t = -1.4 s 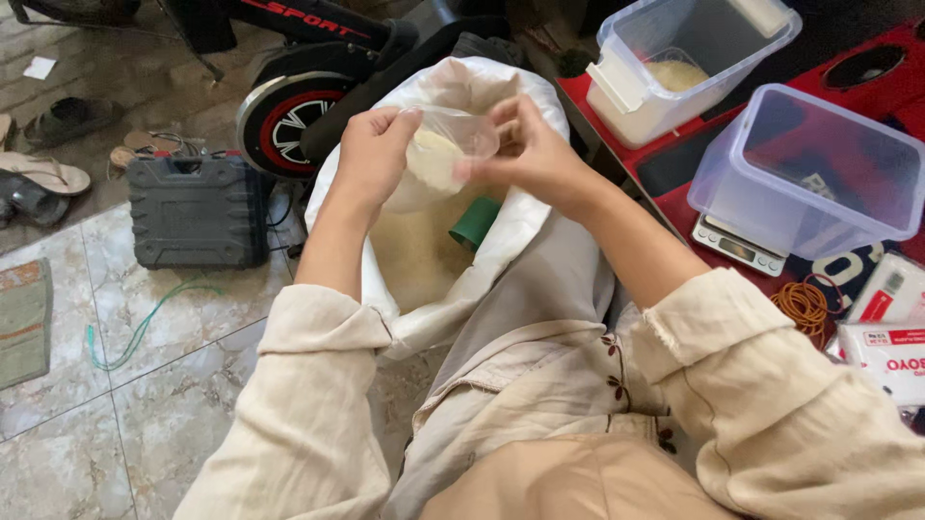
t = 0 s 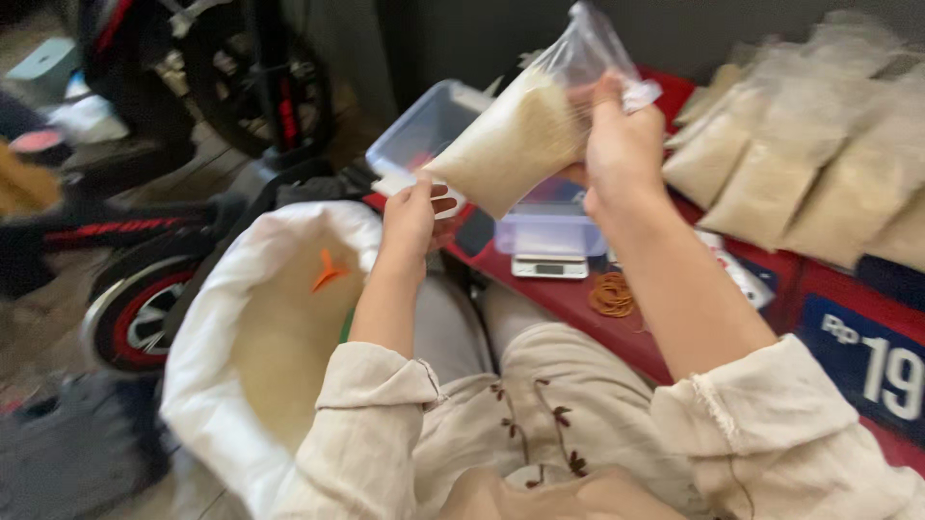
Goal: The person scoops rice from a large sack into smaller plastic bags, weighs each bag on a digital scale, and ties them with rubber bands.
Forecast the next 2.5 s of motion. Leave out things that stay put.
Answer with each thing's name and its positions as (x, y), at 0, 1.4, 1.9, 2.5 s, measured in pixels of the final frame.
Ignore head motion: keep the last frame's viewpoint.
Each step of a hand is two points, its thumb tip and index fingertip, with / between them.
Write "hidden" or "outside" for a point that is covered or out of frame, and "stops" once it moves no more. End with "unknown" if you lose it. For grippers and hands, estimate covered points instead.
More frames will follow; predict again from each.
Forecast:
clear plastic bag of rice: (516, 137) (584, 140) stops
left hand: (423, 176)/(443, 190) (567, 106)/(544, 161) (552, 100)/(542, 129) (568, 109)/(537, 124)
right hand: (614, 70)/(577, 91) (621, 112)/(622, 122) (647, 93)/(650, 102) (619, 93)/(649, 81)

